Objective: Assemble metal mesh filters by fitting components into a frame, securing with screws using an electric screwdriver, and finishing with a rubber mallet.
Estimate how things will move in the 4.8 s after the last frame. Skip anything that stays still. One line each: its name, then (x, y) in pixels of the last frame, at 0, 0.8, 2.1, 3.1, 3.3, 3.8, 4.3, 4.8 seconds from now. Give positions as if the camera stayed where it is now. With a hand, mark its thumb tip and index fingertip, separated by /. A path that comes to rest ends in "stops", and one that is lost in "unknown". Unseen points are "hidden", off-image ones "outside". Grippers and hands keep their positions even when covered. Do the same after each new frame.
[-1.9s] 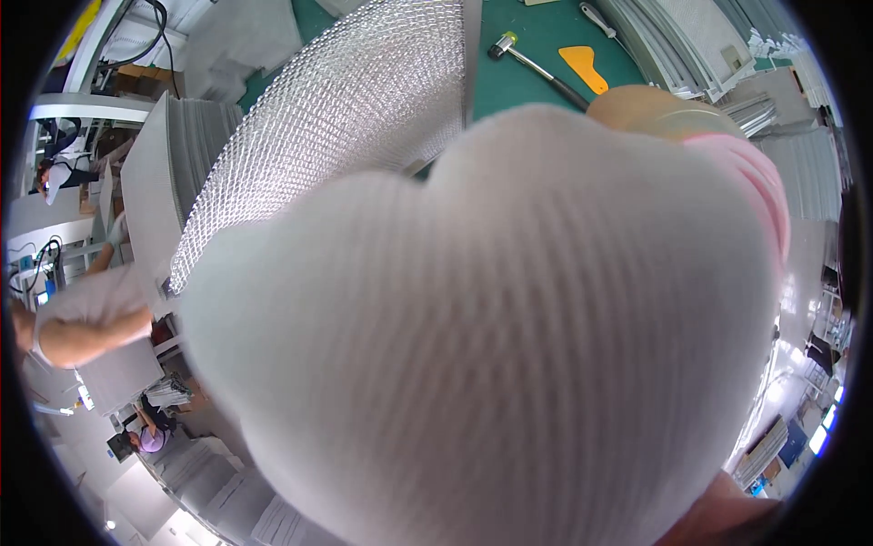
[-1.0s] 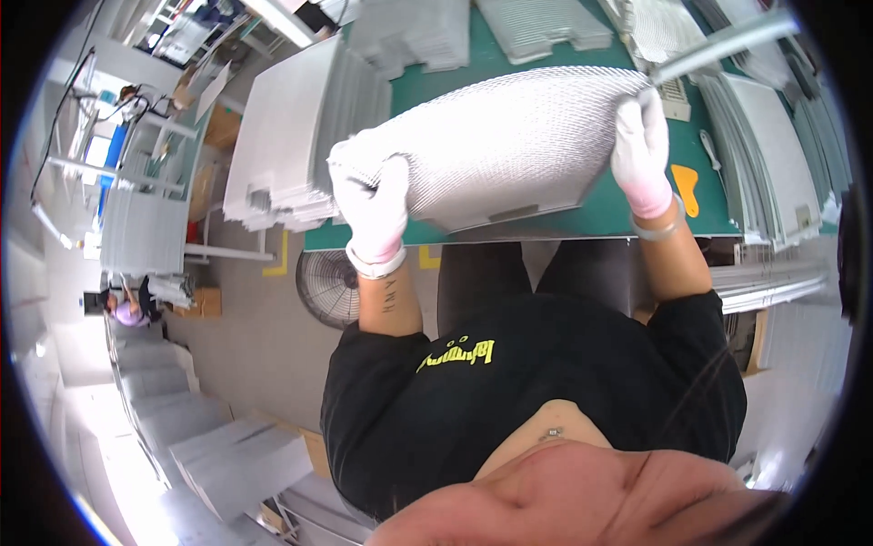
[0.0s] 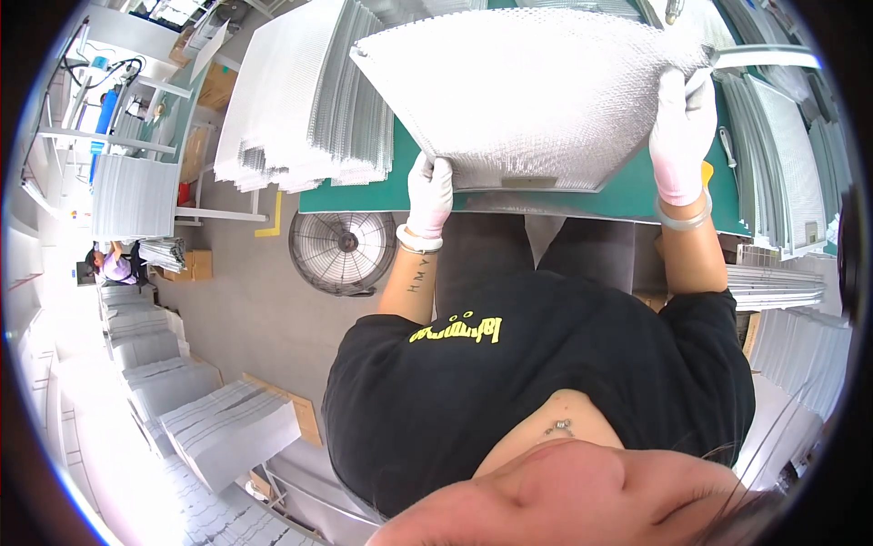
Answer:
metal mesh filter with aluminum frame: (525, 102) (531, 180) (536, 229) (538, 232) (539, 229) (544, 220) (548, 230) (541, 223)
left hand: (444, 156)/(448, 143) (456, 133)/(440, 138) (551, 148)/(539, 140) (541, 160)/(541, 137) (543, 158)/(529, 149) (570, 123)/(547, 120) (515, 164)/(515, 150) (483, 172)/(483, 162)
right hand: (660, 68)/(667, 90) (631, 236)/(622, 251) (609, 272)/(607, 293) (606, 277)/(606, 288) (605, 270)/(602, 265) (608, 260)/(613, 241) (615, 265)/(620, 248) (619, 262)/(621, 244)

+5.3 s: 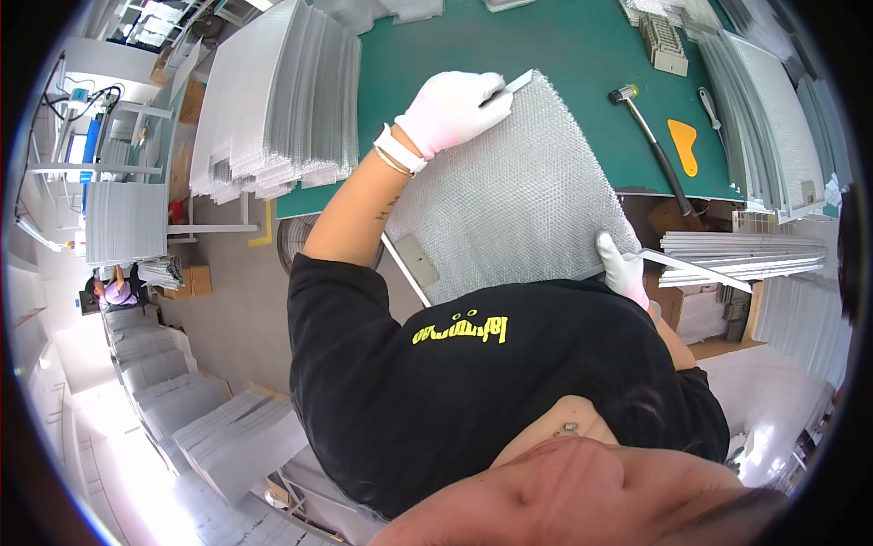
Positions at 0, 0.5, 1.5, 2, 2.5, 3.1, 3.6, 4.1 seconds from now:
metal mesh filter with aluminum frame: (511, 194) (523, 165) (550, 74) (557, 67) (564, 74) (561, 64) (564, 79) (571, 65)
left hand: (506, 99)/(495, 97) (539, 64)/(501, 50) (416, 14)/outside (441, 34)/(432, 30) (418, 36)/(422, 27) (441, 34)/(427, 50) (436, 66)/(432, 52) (425, 66)/(413, 53)
right hand: (599, 233)/(600, 210) (623, 190)/(623, 167) (688, 100)/(688, 80) (691, 88)/(687, 60) (707, 81)/(701, 32) (682, 58)/(695, 62) (717, 90)/(712, 72) (714, 111)/(716, 37)

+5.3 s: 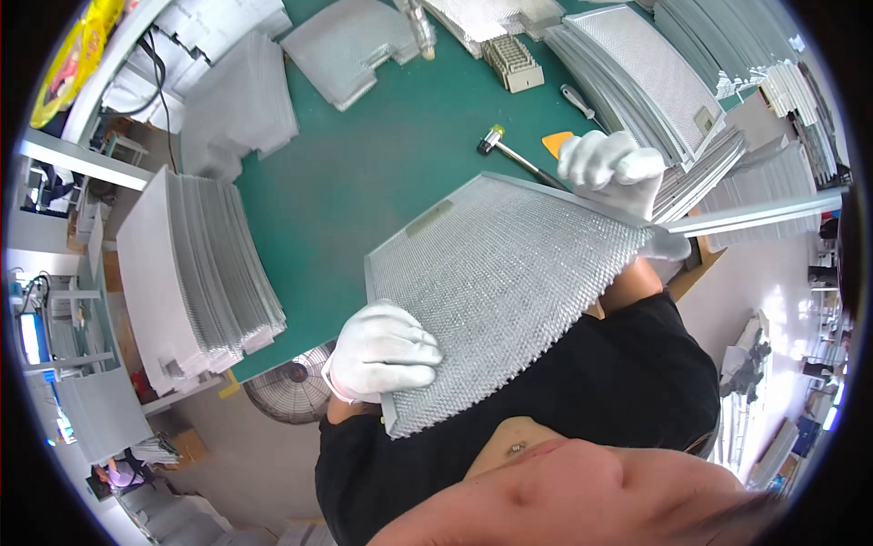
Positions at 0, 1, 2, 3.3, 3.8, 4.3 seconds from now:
metal mesh filter with aluminum frame: (491, 280) (432, 183) (484, 336) (445, 248) (406, 185) (415, 194)
left hand: (416, 381)/(424, 374) (302, 240)/(287, 224) (488, 253)/(486, 207) (301, 321)/(318, 303) (297, 191)/(289, 180) (305, 224)/(306, 211)
right hand: (678, 247)/(615, 185) (558, 105)/(550, 88) (596, 340)/(605, 337) (631, 224)/(640, 158) (559, 78)/(524, 2) (551, 117)/(488, 70)

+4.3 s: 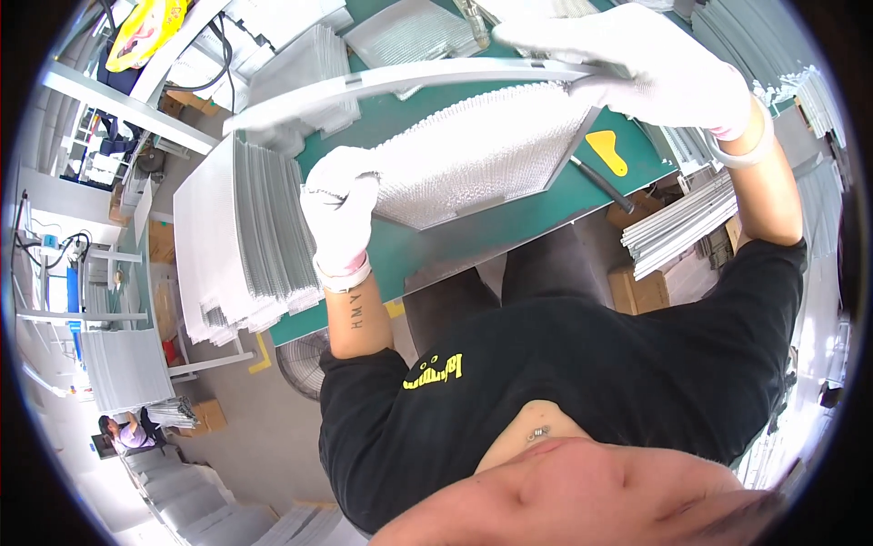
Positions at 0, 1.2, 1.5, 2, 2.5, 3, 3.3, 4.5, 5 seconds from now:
metal mesh filter with aluminum frame: (471, 153) (434, 168) (434, 163) (436, 168) (459, 153) (404, 163) (417, 151) (430, 159) (416, 150)
rubber mallet with black handle: (578, 164) (578, 164) (578, 164) (578, 164) (578, 164) (595, 159) (660, 110) (572, 157) (572, 157)
left hand: (370, 179)/(372, 167) (374, 138)/(303, 145) (356, 138)/(310, 131) (348, 152)/(317, 135) (333, 150)/(309, 128) (525, 143)/(555, 115) (562, 132)/(534, 65) (554, 128)/(543, 138) (547, 105)/(529, 112)
right hand: (581, 93)/(531, 55) (475, 102)/(398, 103) (479, 97)/(402, 99) (471, 110)/(405, 106) (591, 80)/(574, 28) (605, 173)/(605, 161) (680, 159)/(674, 100) unknown

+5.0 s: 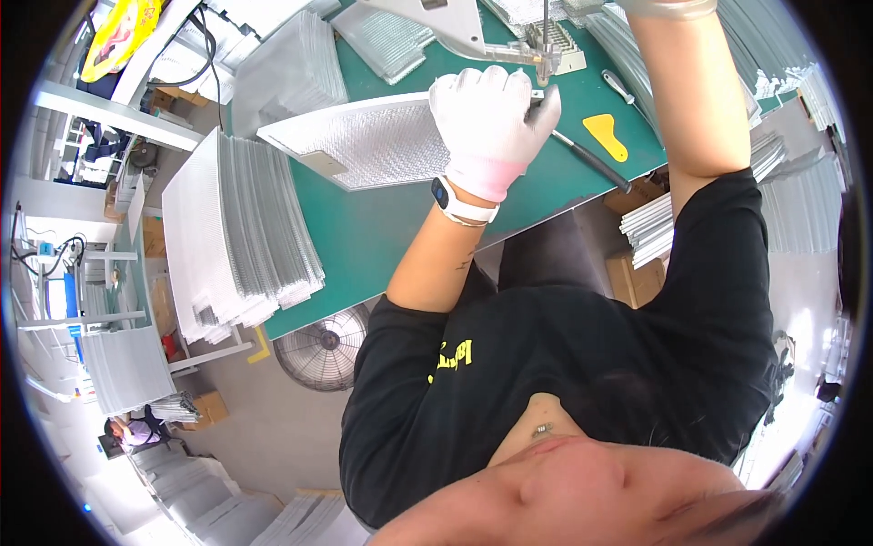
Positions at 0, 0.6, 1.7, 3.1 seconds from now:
metal mesh filter with aluminum frame: (402, 141) (403, 140) (387, 152) (518, 271)
electric screwdriver with gray screw feeder: hidden (464, 18) (441, 49) (390, 191)
left hand: (542, 91)/(523, 98) (545, 93)/(533, 87) (540, 105)/(526, 109) (498, 263)/(484, 242)

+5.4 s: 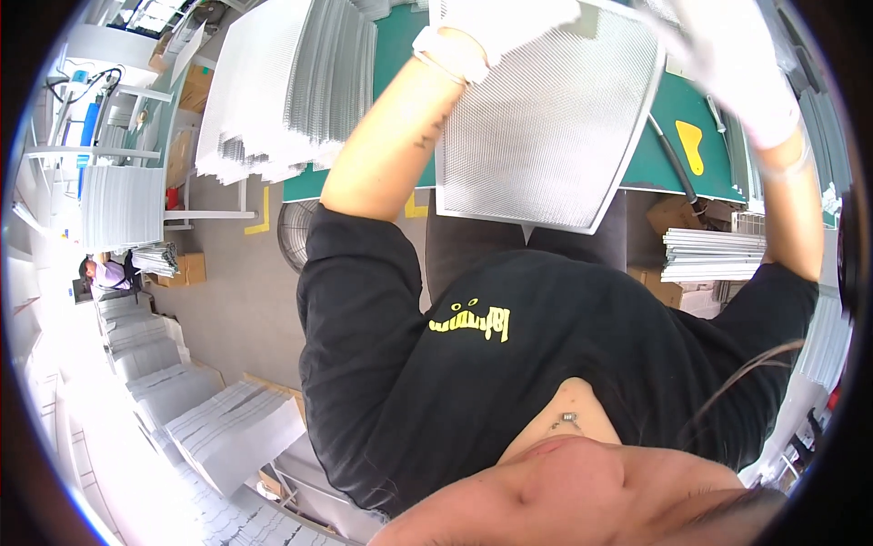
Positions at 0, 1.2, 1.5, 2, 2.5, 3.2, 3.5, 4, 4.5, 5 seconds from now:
metal mesh filter with aluminum frame: (543, 116) (452, 1) (501, 37) (511, 31) (509, 29) (499, 91) (586, 148) (808, 134) (772, 123) (787, 127)
rubber mallet with black handle: (663, 141) (663, 146) (706, 163) (762, 120) (714, 130) (662, 130) (662, 134) stops
left hand: (581, 3)/outside (613, 79)/(564, 66) (625, 105)/(606, 69) (640, 89)/(624, 47) (639, 92)/(628, 46) (370, 101)/(436, 80) (303, 67)/(361, 1) (276, 112)/(242, 109) (274, 116)/(241, 112) (182, 109)/(180, 113)
right hand: (647, 21)/outside (662, 157)/(670, 131) (710, 185)/(702, 147) (768, 157)/(772, 93) (754, 167)/(758, 108) (639, 135)/(647, 98) (706, 186)/(710, 159) unknown

